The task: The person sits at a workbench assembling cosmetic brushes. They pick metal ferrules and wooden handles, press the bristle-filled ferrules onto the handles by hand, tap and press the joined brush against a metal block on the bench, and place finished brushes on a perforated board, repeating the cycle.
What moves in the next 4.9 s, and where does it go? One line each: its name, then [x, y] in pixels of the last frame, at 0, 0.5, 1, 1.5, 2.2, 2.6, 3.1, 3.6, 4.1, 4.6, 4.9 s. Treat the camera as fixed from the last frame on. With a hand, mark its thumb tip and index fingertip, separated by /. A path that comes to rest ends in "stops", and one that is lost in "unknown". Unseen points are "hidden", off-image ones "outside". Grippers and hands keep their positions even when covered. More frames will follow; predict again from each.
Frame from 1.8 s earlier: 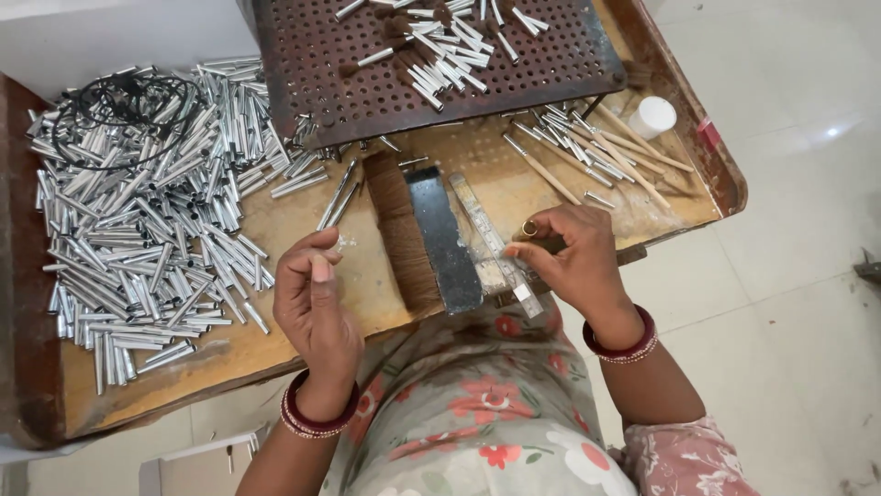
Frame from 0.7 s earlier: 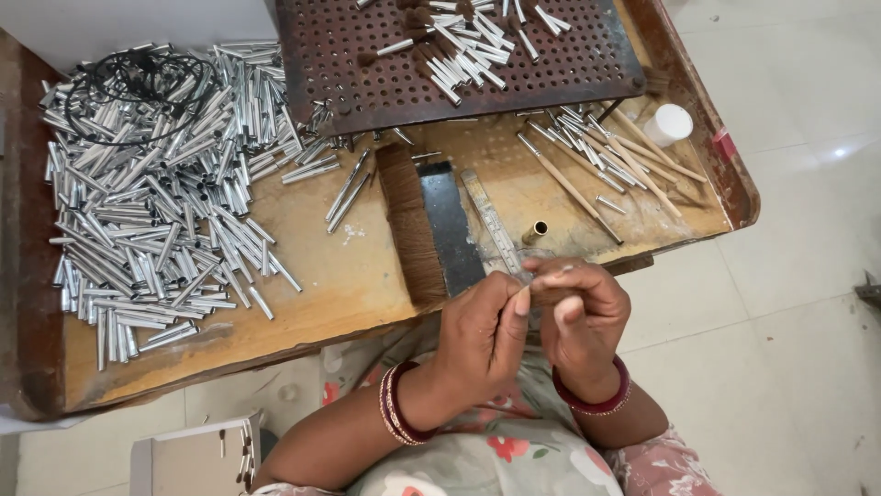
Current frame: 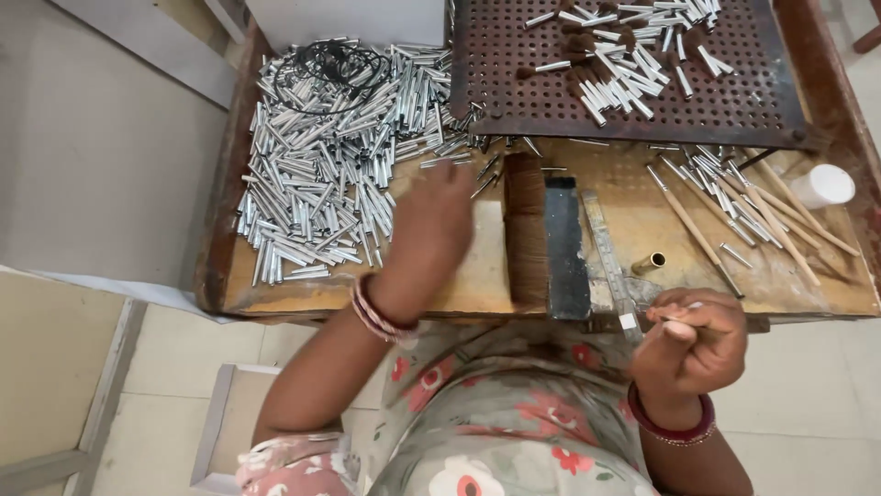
wooden stick with metal tip: [694, 230] [694, 230] [694, 230] [694, 230] [694, 230] [694, 230] [694, 230] [694, 230] [689, 194] [776, 214] [717, 178]
silver metal ferrule: hidden hidden [588, 325] [586, 333] [572, 333] [575, 335] [584, 351] [567, 301] [490, 212] [488, 215] [482, 216]
tuft of brown bristles: [659, 318] [653, 305] [612, 323] [602, 337] [602, 344] [596, 340] hidden hidden hidden hidden hidden
left hand: [467, 204]/[473, 190] [446, 179]/[453, 162] [567, 333]/[578, 312] [560, 330]/[572, 312] [543, 332]/[558, 320] [556, 336]/[561, 321] [547, 344]/[561, 331] [561, 312]/[566, 296] [491, 221]/[489, 219] stops
right hand: [680, 318]/[681, 313] [670, 304]/[671, 301] [636, 327]/[628, 320] [618, 339]/[610, 330] [579, 393]/[606, 308] [599, 420]/[613, 313] [587, 344]/[601, 338] [573, 316]/[586, 305] [692, 208]/[708, 214] [752, 222]/[741, 221] [718, 192]/[704, 192]

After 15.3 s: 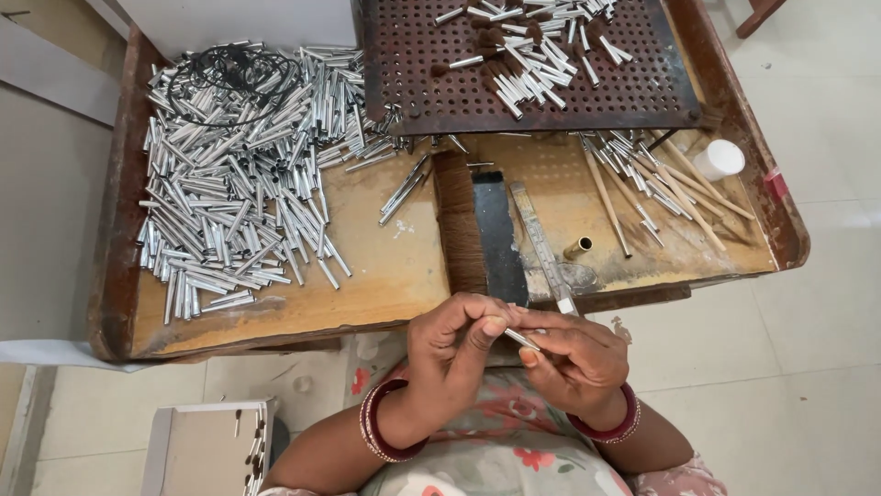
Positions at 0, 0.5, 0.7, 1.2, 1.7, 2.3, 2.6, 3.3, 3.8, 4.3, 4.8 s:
silver metal ferrule: [522, 339] [528, 341] [526, 344] [535, 346] [537, 336] [527, 340] [521, 341] [526, 338] [598, 343] [588, 358] [601, 339]
tuft of brown bristles: [510, 322] [513, 327] [515, 329] [521, 323] [520, 316] [513, 323] [508, 326] [512, 321] [586, 322] [577, 339] [587, 321]
left hand: [497, 319]/[504, 321] [503, 327]/[509, 330] [520, 345]/[520, 343] [524, 349]/[534, 359] [500, 331]/[505, 316] [501, 327]/[500, 317] [499, 320]/[496, 325] [512, 338]/[488, 278] [475, 341]/[473, 319] [536, 378]/[527, 364] [547, 375]/[536, 361]
right hand: [522, 350]/[530, 333] [525, 354]/[533, 338] [518, 353]/[530, 345] [532, 367]/[549, 349] [544, 351]/[553, 340] [533, 353]/[544, 345] [528, 357]/[543, 350] [544, 359]/[552, 346] [611, 357]/[604, 344] [599, 369]/[595, 358] [609, 347]/[609, 337]

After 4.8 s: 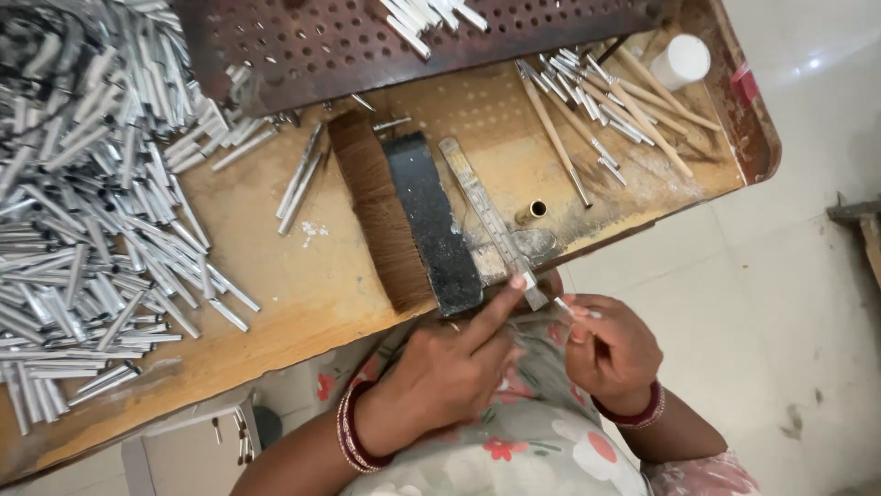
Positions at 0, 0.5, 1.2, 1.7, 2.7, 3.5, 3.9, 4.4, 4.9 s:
tuft of brown bristles: hidden hidden hidden hidden [410, 282] [466, 309] [490, 318] [548, 203] [547, 201]
left hand: [511, 357]/[497, 342] [360, 297]/[315, 250] [399, 305]/[333, 227] [435, 316]/[379, 216] [404, 308]/[389, 277] [449, 325]/[442, 332] [443, 322]/[447, 328] [534, 229]/[550, 139] [528, 230]/[551, 135]
right hand: [575, 315]/[574, 305] [483, 58]/[478, 23] [459, 317]/[466, 276] [461, 308]/[461, 264] [420, 270]/[431, 269] [473, 324]/[489, 305] [519, 311]/[524, 293] [566, 195]/[564, 193] [535, 265]/[559, 183]

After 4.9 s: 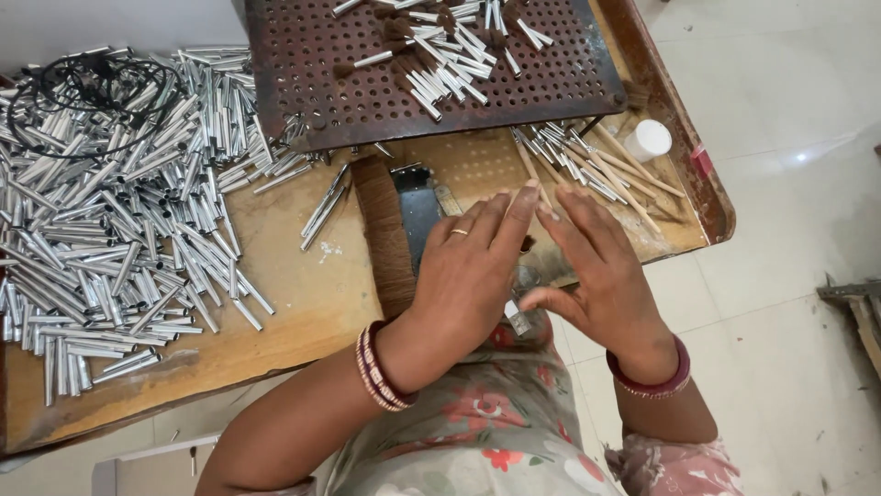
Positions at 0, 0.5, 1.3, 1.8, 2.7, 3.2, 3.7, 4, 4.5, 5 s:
small brass cup: [523, 247] [522, 253] [527, 243] [530, 249] [509, 261] stops
tuft of brown bristles: [529, 241] [529, 248] [528, 236] [532, 243] [524, 247] [533, 315] [501, 327] [518, 332] [544, 304] [539, 307]
left hand: [513, 264]/[529, 186] [410, 283]/[382, 240] [350, 267]/[336, 263] [358, 278]/[338, 259] [363, 285]/[341, 268] [515, 322]/[510, 300] [496, 334]/[495, 341] [460, 298]/[450, 293] [225, 174]/[228, 166] [198, 159]/[188, 150]
right hand: [520, 294]/[537, 225] [517, 280]/[549, 215] [500, 251]/[513, 232] [506, 258]/[526, 245] [519, 242]/[528, 240] [559, 315]/[551, 302] [500, 339]/[514, 317] [532, 318]/[542, 315] [561, 302]/[563, 289] [551, 305]/[555, 295]

